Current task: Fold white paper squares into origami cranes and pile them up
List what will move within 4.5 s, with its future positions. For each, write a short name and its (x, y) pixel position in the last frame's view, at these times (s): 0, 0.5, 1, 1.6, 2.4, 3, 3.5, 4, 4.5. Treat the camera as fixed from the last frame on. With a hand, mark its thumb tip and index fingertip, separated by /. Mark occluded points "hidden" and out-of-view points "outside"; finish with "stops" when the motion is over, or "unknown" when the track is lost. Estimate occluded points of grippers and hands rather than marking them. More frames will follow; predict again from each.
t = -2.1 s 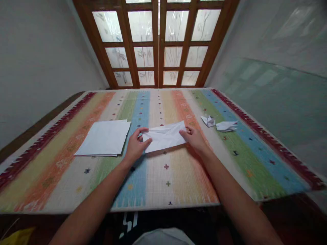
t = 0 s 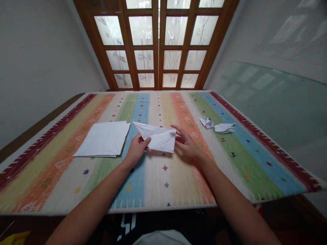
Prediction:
white origami paper sheet: (158, 138) (160, 144) (161, 137) (164, 146) (162, 148) (164, 150) (164, 150) stops
left hand: (153, 137)/(150, 136) (152, 142)/(152, 140) (157, 146)/(157, 136) (157, 150)/(161, 139) (159, 151)/(162, 140) (161, 153)/(165, 142) (161, 154)/(165, 141) (161, 155)/(167, 144) (158, 159)/(160, 150)
right hand: (171, 143)/(168, 127) (169, 150)/(168, 148) (168, 144)/(168, 136) (167, 146)/(169, 141) (163, 151)/(163, 144) (165, 142)/(168, 142) (165, 142)/(166, 140) (165, 142)/(168, 141) (170, 145)/(164, 150)

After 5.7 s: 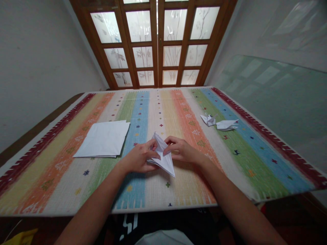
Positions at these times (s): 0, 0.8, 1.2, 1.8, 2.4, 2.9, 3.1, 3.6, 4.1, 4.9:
white origami paper sheet: (162, 155) (164, 157) (161, 150) (161, 142) (163, 145) (163, 142) (162, 143) (163, 145) (165, 147) (165, 149)
left hand: (157, 167)/(160, 162) (160, 175)/(167, 166) (157, 169)/(163, 164) (159, 148)/(155, 146) (160, 151)/(158, 142) (156, 144)/(156, 140) (154, 144)/(156, 143) (163, 155)/(164, 151) (154, 154)/(163, 152) (160, 153)/(162, 148)
right hand: (167, 157)/(163, 158) (171, 154)/(168, 156) (173, 154)/(171, 155) (167, 146)/(170, 147) (168, 159)/(168, 155) (167, 147)/(165, 129) (168, 146)/(163, 143) (173, 152)/(163, 148) (172, 156)/(171, 155) (171, 149)/(168, 145)

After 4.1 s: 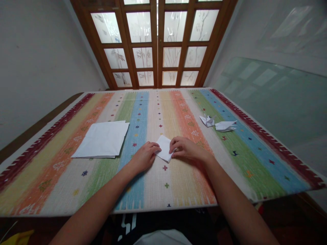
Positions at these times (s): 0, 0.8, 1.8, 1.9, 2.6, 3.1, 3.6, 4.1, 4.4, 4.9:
left hand: (153, 155)/(162, 153) (159, 154)/(161, 148) (160, 153)/(162, 142) (160, 153)/(162, 140) (160, 154)/(161, 148) (160, 155)/(161, 148) (166, 154)/(159, 152) (163, 149)/(155, 150) (163, 150)/(157, 150) (152, 149)/(157, 149)
right hand: (171, 157)/(170, 155) (170, 149)/(167, 145) (170, 145)/(166, 143) (169, 146)/(166, 145) (169, 147)/(166, 141) (170, 155)/(163, 138) (169, 155)/(170, 149) (166, 158)/(164, 148) (167, 159)/(164, 149) (169, 146)/(170, 151)

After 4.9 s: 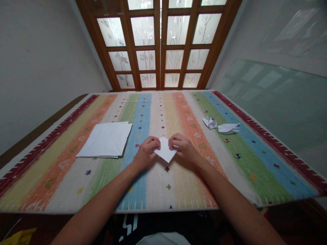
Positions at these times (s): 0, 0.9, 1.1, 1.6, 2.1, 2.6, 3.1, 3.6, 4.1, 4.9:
left hand: (155, 150)/(159, 151) (158, 152)/(160, 149) (158, 152)/(159, 149) (159, 152)/(163, 138) (159, 151)/(162, 146) (160, 153)/(160, 151) (161, 152)/(161, 151) (162, 151)/(162, 147) (159, 152)/(162, 148) (161, 154)/(166, 150)
right hand: (172, 148)/(172, 152) (169, 149)/(167, 143) (170, 146)/(167, 142) (170, 145)/(167, 146) (169, 149)/(168, 149) (170, 152)/(169, 150) (169, 155)/(171, 150) (168, 149)/(171, 149) (169, 149)/(167, 149) (170, 153)/(167, 154)

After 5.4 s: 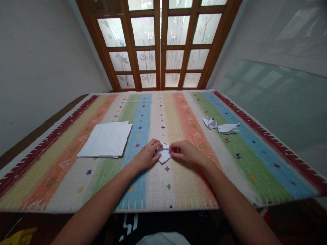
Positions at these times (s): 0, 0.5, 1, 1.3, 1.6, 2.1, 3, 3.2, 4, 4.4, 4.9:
white origami paper sheet: (165, 154) (165, 150) (165, 151) (165, 151) (165, 151) (164, 149) (162, 148) (162, 148) (161, 149) (161, 147) (161, 145)
left hand: (159, 155)/(163, 150) (161, 158)/(162, 151) (162, 159)/(166, 147) (162, 159)/(167, 146) (163, 160)/(167, 144) (164, 158)/(163, 140) (165, 161)/(164, 141) (165, 161)/(164, 141) (161, 157)/(161, 141) (160, 156)/(161, 142) (163, 155)/(163, 143)
right hand: (173, 154)/(170, 157) (172, 151)/(170, 149) (172, 148)/(170, 147) (172, 146)/(170, 146) (172, 144)/(170, 144) (166, 149)/(169, 152) (162, 163)/(166, 161) (164, 160)/(169, 160) (163, 162)/(160, 160) (161, 162)/(156, 156) (165, 153)/(163, 155)

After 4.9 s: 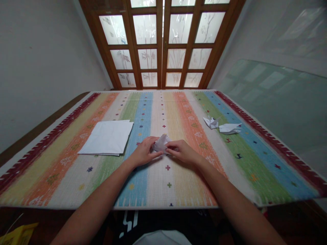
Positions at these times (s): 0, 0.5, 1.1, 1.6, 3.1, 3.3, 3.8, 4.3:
white origami paper sheet: (161, 144) (164, 146) (166, 145) (166, 150) (164, 151) (164, 154) (162, 157) (162, 158)
left hand: (163, 153)/(164, 142) (160, 151)/(165, 140) (159, 150)/(165, 140) (159, 148)/(165, 140) (164, 149)/(164, 141) (161, 148)/(164, 138) (160, 148)/(167, 146) (155, 152)/(164, 149)
right hand: (166, 151)/(164, 154) (166, 152)/(169, 146) (168, 147)/(168, 138) (167, 145)/(169, 144) (164, 146)/(162, 144) (164, 146)/(161, 144) (165, 146)/(164, 146) (169, 150)/(166, 152)

